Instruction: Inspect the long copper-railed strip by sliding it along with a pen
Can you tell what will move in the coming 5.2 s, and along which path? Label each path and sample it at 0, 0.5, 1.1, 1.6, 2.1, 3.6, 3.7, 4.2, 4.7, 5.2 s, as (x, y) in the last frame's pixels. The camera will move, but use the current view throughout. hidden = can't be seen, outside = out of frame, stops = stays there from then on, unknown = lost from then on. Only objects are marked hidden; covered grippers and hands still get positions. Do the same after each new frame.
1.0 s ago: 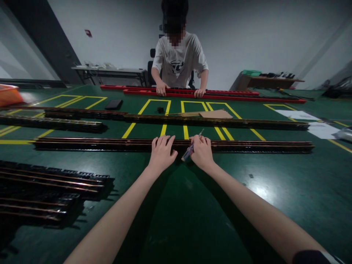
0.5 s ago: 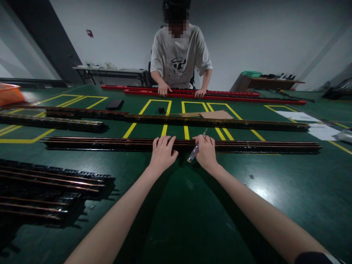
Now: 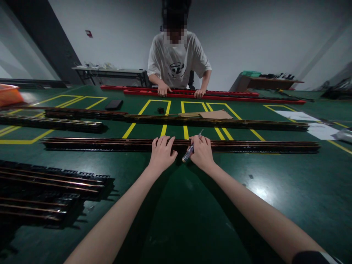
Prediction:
long black copper-railed strip: (183, 145) (191, 146) (191, 146) (201, 147) (203, 147) (213, 147) (213, 147) (221, 147) stops

